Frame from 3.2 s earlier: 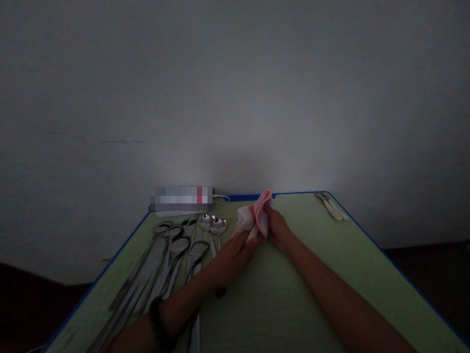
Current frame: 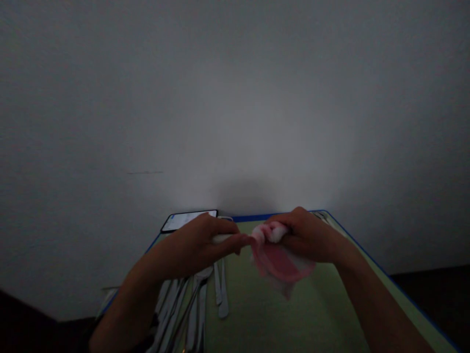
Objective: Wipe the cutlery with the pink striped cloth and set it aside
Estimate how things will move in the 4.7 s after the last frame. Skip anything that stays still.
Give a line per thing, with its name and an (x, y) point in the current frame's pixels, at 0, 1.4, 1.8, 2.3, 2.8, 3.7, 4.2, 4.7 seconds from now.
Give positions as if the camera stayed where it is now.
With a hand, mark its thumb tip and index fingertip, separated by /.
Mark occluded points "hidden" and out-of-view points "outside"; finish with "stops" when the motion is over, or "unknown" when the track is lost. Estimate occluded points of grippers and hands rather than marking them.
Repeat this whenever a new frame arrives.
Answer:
pink striped cloth: (279, 257) (275, 236) (283, 204) (274, 213) (263, 219) (274, 258) (283, 269) (282, 264)
white-handled fork: (242, 238) (246, 231) (232, 221) (227, 240) (231, 247) (257, 230) (261, 242) (260, 240)
left hand: (247, 242)/(232, 258) (242, 237)/(243, 240) (233, 223)/(245, 212) (236, 222)/(239, 224) (240, 231)/(237, 238) (238, 218)/(238, 227) (241, 235)/(234, 251) (249, 234)/(242, 250)
right hand: (274, 240)/(268, 244) (277, 228)/(267, 227) (301, 189)/(285, 191) (285, 199)/(278, 201) (271, 205)/(262, 214) (262, 238)/(261, 244) (267, 252)/(267, 254) (265, 243)/(271, 249)

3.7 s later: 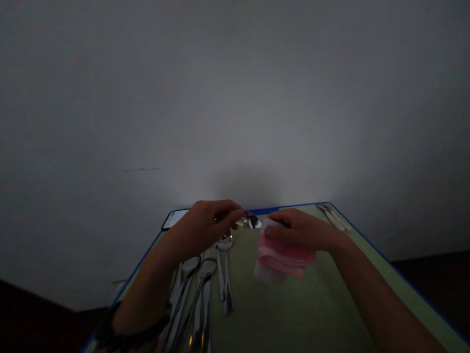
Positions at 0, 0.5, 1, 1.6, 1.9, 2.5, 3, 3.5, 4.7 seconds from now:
pink striped cloth: (281, 253) (291, 263) (290, 259) (284, 255) (289, 260) (310, 262) (350, 261) (313, 270) (306, 251)
white-handled fork: (263, 225) (267, 236) (267, 235) (269, 233) (270, 231) (273, 229) (295, 223) hidden (270, 220)
left hand: (243, 213)/(242, 222) (247, 231)/(239, 246) (255, 230)/(248, 245) (265, 220)/(260, 236) (271, 225)/(266, 243) (253, 215)/(244, 235) (261, 223)/(271, 218) (278, 227)/(278, 234) (245, 216)/(242, 226)
right hand: (268, 233)/(267, 238) (274, 247)/(274, 249) (272, 238)/(277, 244) (267, 229)/(271, 240) (269, 237)/(262, 242) (289, 241)/(293, 247) (312, 223)/(300, 228) (288, 237)/(289, 247) (289, 234)/(283, 234)

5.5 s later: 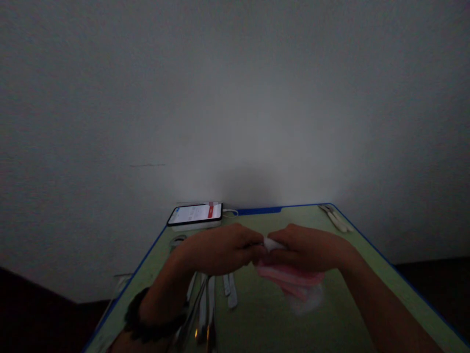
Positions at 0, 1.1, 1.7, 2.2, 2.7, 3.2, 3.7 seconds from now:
pink striped cloth: (291, 279) (299, 267) (302, 271) (289, 263) (292, 265) (285, 254) (293, 254)
white-handled fork: hidden (267, 240) (269, 236) (267, 230) (261, 225) (258, 222) (248, 213)
left hand: (265, 253)/(260, 269) (264, 245)/(251, 257) (265, 245)/(268, 229) (263, 235)/(268, 231) (274, 235)/(261, 241) (243, 216)/(246, 208) (224, 206)/(226, 200)
right hand: (267, 259)/(275, 263) (273, 248)/(284, 251) (272, 246)/(280, 260) (269, 241)/(271, 247) (269, 244)/(269, 246) (268, 238)/(273, 239) (279, 242)/(285, 239)

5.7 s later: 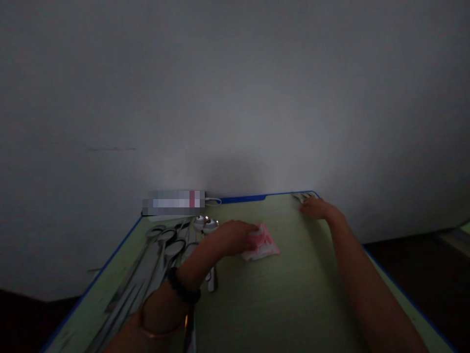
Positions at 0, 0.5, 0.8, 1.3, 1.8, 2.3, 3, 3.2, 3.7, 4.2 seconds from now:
pink striped cloth: hidden (261, 243) (260, 243) (253, 242) (237, 239) (235, 235) (239, 225) (247, 221) (264, 225) (272, 228)
steel spoon: (213, 267) (213, 267) (213, 267) (213, 267) (213, 267) (213, 267) (211, 260) (231, 256) (239, 245) (248, 242)
right hand: (301, 210)/(298, 207) (304, 214)/(299, 210) (304, 214)/(300, 209) (271, 219)/(269, 211) (229, 248)/(244, 241) (232, 232)/(242, 235) (238, 222)/(246, 227) (245, 215)/(254, 220) (262, 237)/(269, 231) (283, 220)/(285, 221)

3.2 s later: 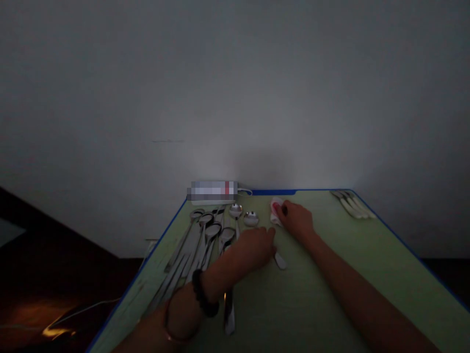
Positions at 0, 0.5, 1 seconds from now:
pink striped cloth: (278, 212) (296, 218) (305, 221)
steel spoon: (266, 241) (272, 233) (281, 232)
left hand: (274, 250)/(272, 240) (289, 267)/(277, 238) (287, 261)/(288, 245)
right hand: (277, 205)/(285, 212) (294, 229)/(301, 224) (318, 215)/(320, 216)

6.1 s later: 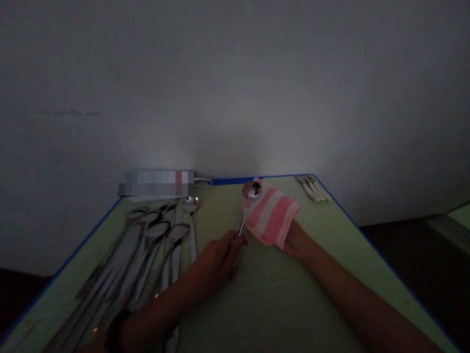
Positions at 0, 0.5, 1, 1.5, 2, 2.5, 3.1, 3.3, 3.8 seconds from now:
pink striped cloth: hidden (258, 213) (263, 214) (262, 217) (254, 223) (269, 214) (254, 221) (269, 214) (254, 224)
steel spoon: (244, 220) (249, 241) (251, 242) (253, 243) (252, 246) (254, 238) (248, 238) (254, 234) (250, 240)
left hand: (243, 241)/(246, 247) (248, 254)/(245, 264) (249, 255)/(246, 263) (249, 257)/(246, 268) (249, 260)/(252, 260) (249, 256)/(247, 265) (246, 247)/(250, 250) (246, 246)/(244, 260) (247, 249)/(250, 256)

